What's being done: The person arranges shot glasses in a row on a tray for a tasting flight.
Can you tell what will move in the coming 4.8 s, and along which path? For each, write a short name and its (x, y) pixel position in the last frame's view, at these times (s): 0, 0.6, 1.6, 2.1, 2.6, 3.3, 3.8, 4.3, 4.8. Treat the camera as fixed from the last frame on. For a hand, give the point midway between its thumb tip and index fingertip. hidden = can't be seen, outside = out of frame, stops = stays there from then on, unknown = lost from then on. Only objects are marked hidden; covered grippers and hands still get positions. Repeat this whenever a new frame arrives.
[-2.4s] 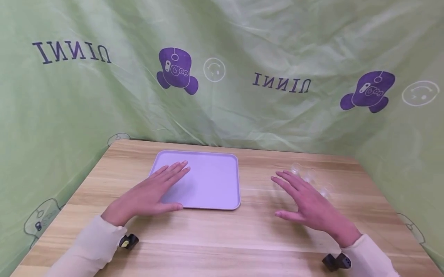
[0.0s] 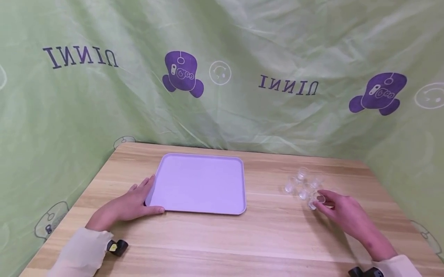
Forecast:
clear shot glass: (316, 201) (309, 203) (252, 187) (232, 179) (216, 178) (193, 172) (182, 170) (173, 171) (172, 172)
right hand: (316, 199) (309, 202) (250, 186) (230, 180) (214, 178) (190, 170) (178, 167) (170, 168) (169, 170)

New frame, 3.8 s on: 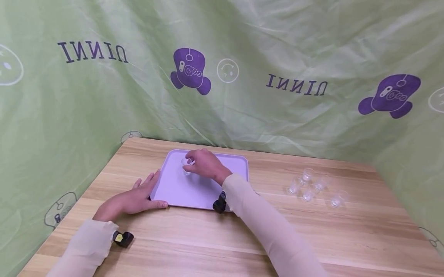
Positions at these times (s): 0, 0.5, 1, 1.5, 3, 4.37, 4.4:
clear shot glass: (187, 166) (178, 167) stops
right hand: (183, 163) (175, 165) (174, 166) (173, 167) (193, 165) (249, 182) (250, 182)

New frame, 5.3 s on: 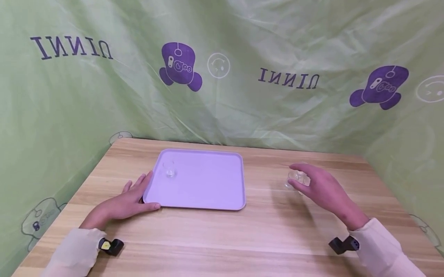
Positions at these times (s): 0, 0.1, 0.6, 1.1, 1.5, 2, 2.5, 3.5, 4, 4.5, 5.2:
clear shot glass: (302, 188) (302, 188) (302, 188) (304, 188) (305, 187) (305, 188) (308, 188) (283, 176) (261, 171) (238, 170) (214, 174)
right hand: (291, 175) (295, 175) (302, 179) (304, 184) (305, 184) (305, 185) (308, 184) (282, 172) (259, 169) (236, 169) (209, 172)

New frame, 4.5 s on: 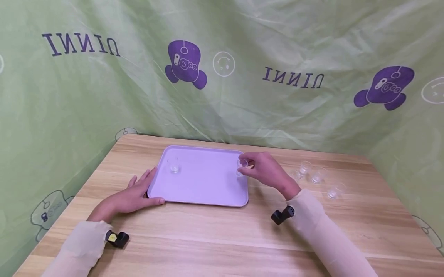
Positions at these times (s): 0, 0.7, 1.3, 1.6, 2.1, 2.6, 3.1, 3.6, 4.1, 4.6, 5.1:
clear shot glass: (241, 168) (217, 171) (203, 167) (197, 167) (191, 166) (187, 166) stops
right hand: (239, 166) (212, 169) (197, 165) (192, 164) (185, 162) (182, 163) (180, 164) (179, 165) (183, 163) (197, 161) (213, 160)

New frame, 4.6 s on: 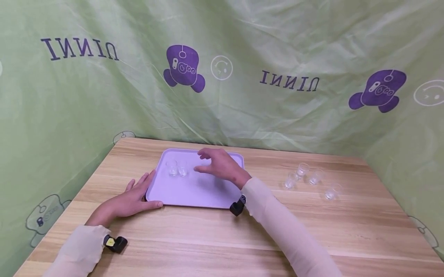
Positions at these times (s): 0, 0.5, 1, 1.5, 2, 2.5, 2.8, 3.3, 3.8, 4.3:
right hand: (195, 163) (212, 162) (234, 163) (254, 167) (276, 168) (283, 172) (285, 174) (288, 177) (288, 180) (287, 181)

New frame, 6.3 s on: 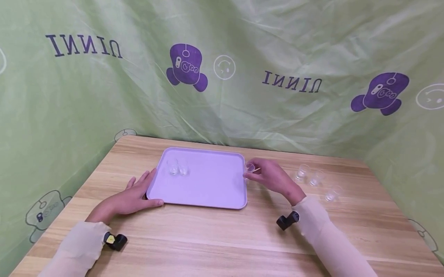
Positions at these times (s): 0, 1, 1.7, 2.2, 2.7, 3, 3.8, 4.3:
clear shot glass: (248, 172) (215, 169) (201, 168) (196, 167) stops
right hand: (245, 174) (211, 170) (197, 169) (192, 170) stops

